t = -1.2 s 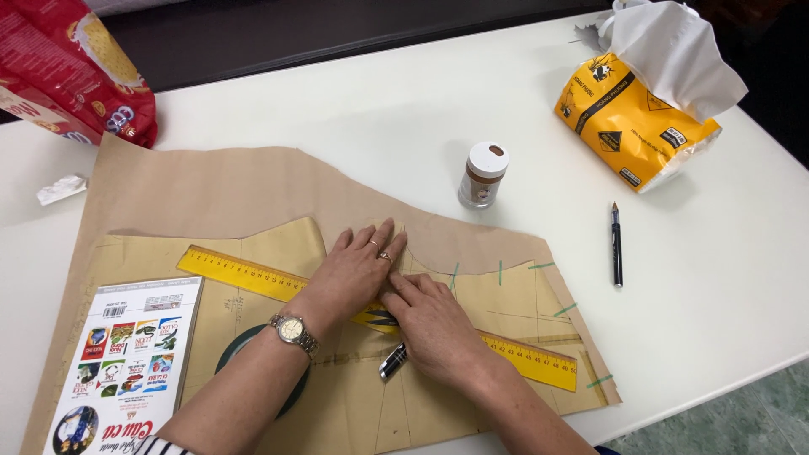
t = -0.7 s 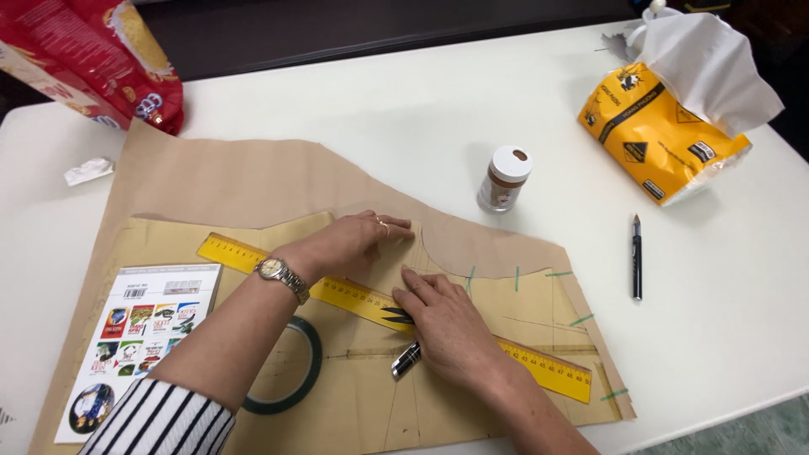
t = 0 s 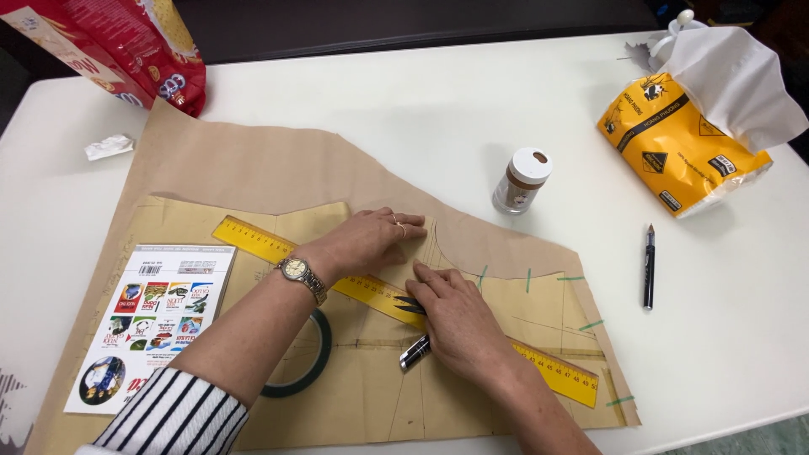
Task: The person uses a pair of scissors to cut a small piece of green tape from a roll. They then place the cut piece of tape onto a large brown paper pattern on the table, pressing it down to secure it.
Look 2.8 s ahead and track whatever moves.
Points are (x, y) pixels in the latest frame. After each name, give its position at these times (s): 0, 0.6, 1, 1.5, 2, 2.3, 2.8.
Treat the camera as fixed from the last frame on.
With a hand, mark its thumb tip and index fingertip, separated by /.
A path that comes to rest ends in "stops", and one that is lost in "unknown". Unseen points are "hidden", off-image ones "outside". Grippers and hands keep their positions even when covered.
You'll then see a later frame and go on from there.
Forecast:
small black scissors: (413, 305) (416, 303) (439, 280) (420, 301) (396, 317) (395, 314) (396, 306)
left hand: (402, 257)/(424, 234) (403, 257)/(426, 233) (403, 258)/(426, 234) (403, 259)/(424, 235) (404, 259)/(424, 235) (383, 238)/(408, 218) (225, 343)/(229, 325)
right hand: (432, 310)/(408, 285) (435, 310)/(409, 285) (452, 289)/(425, 268) (440, 309)/(407, 288) (416, 323)/(386, 296) (412, 321)/(387, 294) (414, 313)/(385, 292)

